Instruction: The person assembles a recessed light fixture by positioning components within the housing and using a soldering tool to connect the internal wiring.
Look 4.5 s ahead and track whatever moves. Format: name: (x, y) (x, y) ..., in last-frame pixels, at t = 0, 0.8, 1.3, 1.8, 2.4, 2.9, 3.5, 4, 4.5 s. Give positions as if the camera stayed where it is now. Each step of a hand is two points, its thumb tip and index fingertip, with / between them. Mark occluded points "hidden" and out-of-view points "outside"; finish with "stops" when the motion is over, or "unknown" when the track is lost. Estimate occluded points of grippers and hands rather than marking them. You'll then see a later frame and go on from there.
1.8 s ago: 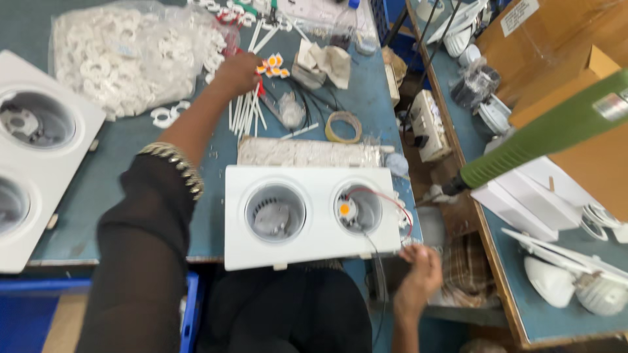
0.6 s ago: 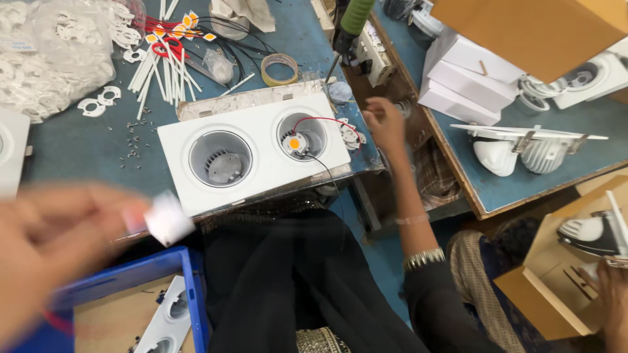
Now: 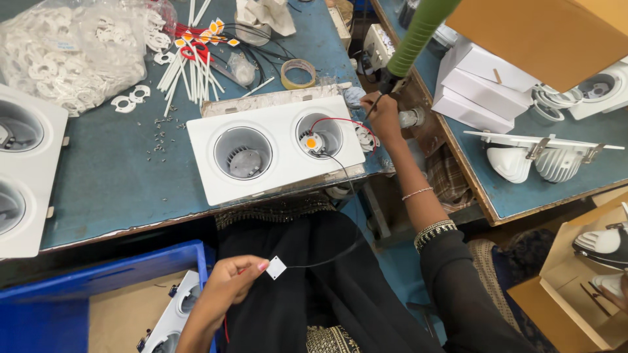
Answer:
square LED chip with red and black wires: (276, 267) (279, 259) (275, 254) (280, 252) (280, 249) (286, 248) (309, 237) (330, 233) (326, 227)
thin paste applicator stick: hidden hidden (367, 99) (364, 98) (365, 103) (359, 105) stops
left hand: (262, 265)/(270, 271) (266, 255)/(274, 260) (260, 251)/(269, 257) (266, 249)/(275, 255) (267, 246)/(275, 254) (271, 245)/(280, 252) (297, 239)/(306, 239) (318, 233)/(324, 236) (313, 228)/(322, 231)
right hand: (362, 102)/(364, 98) (367, 99)/(366, 99) (374, 95)/(372, 97) (369, 96)/(369, 96) (368, 102)/(366, 104) (365, 102)/(363, 104) (371, 105)/(366, 106) (366, 101)/(362, 100) (363, 106)/(360, 108)

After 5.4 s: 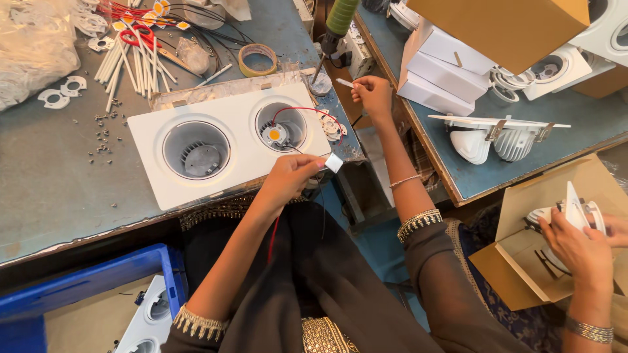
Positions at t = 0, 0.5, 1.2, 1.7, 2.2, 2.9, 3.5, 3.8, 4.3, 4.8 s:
square LED chip with red and black wires: (334, 163) (364, 135) (371, 139) (366, 147) (362, 148) (360, 151) (358, 152) (357, 150) (351, 152) (309, 193)
thin paste applicator stick: (346, 83) (407, 100) (385, 170) (375, 160) (374, 160) (372, 159) (371, 167) (368, 164) (373, 147) (349, 124)
left hand: (319, 163)/(328, 167) (350, 140)/(359, 139) (358, 147)/(368, 143) (350, 151)/(360, 149) (345, 151)/(355, 151) (346, 156)/(356, 154) (337, 153)/(350, 156) (337, 152)/(350, 155) (335, 156)/(346, 160) (291, 199)/(306, 198)
right hand: (354, 84)/(352, 84) (418, 111)/(415, 106) (375, 167)/(379, 161) (377, 175)/(375, 163) (379, 169)/(379, 162) (377, 167)/(379, 160) (372, 179)/(373, 170) (374, 183)/(373, 175) (385, 144)/(383, 140) (333, 93)/(337, 90)

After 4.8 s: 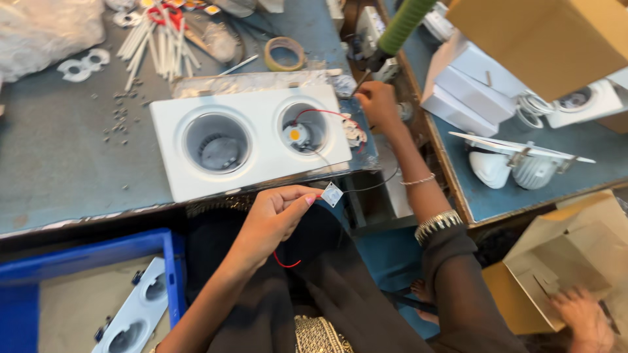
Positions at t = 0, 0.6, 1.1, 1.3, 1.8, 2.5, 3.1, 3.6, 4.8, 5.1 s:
square LED chip with red and black wires: (332, 194) (241, 153) (221, 152) (218, 155) (222, 151) (220, 157) (220, 157) (220, 157) (220, 157) hidden
thin paste applicator stick: (374, 128) (348, 98) stops
white plastic LED holder ring: (75, 70) (75, 70) (75, 70) (75, 70) (82, 69) (52, 64) hidden hidden (233, 163) (235, 160)
left hand: (311, 198)/(325, 198) (217, 164)/(228, 151) (202, 155)/(187, 155) (207, 156)/(192, 158) (86, 68)/(76, 78) (71, 61)/(30, 41) (232, 162)/(231, 128) (227, 146)/(226, 144) (212, 149)/(211, 148) (218, 148)/(216, 148)
right hand: (356, 95)/(360, 91) (280, 160)/(252, 146) (261, 154)/(226, 144) (255, 156)/(224, 145) (258, 154)/(222, 142) (299, 167)/(254, 134) (311, 187)/(280, 147) (336, 209)/(317, 169) (364, 212)/(363, 178) (362, 210)/(359, 178)

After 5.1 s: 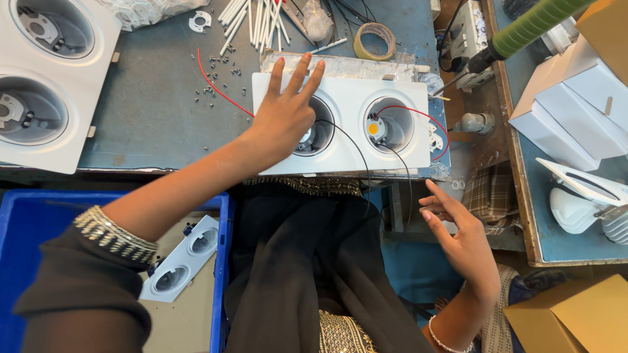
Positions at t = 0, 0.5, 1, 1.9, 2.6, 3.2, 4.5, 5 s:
thin paste applicator stick: (441, 97) (441, 97) (441, 97) (441, 97) (419, 93) (436, 91) (439, 86) (439, 86)
white plastic LED holder ring: (306, 138) hidden hidden hidden hidden hidden (310, 126) (313, 127)
right hand: (426, 215)/(430, 183) (368, 40)/(367, 32) (345, 20)/(342, 21) (483, 61)/(488, 33) (427, 86)/(425, 84) (451, 87)/(452, 88) unknown

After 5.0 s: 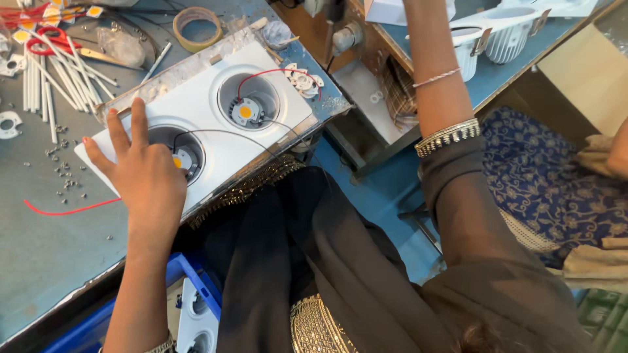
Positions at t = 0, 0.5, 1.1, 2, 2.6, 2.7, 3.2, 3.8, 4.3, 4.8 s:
green electric screwdriver: hidden (356, 56) hidden outside outside outside outside hidden hidden hidden
left hand: (172, 166)/(165, 170) (162, 164)/(163, 160) (155, 168)/(162, 168) (162, 161)/(166, 165) (164, 163)/(168, 164) (164, 163)/(170, 165) (167, 162)/(169, 161) (105, 144)/(92, 141) (24, 155)/(13, 154) (64, 123)/(58, 120)

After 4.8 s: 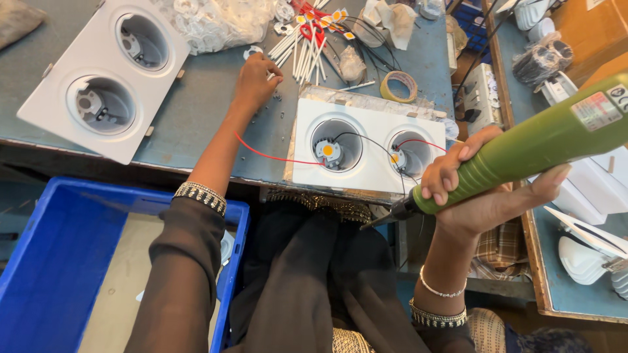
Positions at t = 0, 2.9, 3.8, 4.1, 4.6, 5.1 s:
green electric screwdriver: (530, 149) (539, 169) (533, 162) (529, 165) (548, 144) (550, 120)
small metal screw: hidden hidden (352, 222) (353, 223) (351, 183) (367, 162)
right hand: (583, 178)/(470, 170) (570, 205)/(474, 179) (574, 198)/(465, 178) (592, 207)/(474, 177) outside/(559, 127) outside/(524, 111)

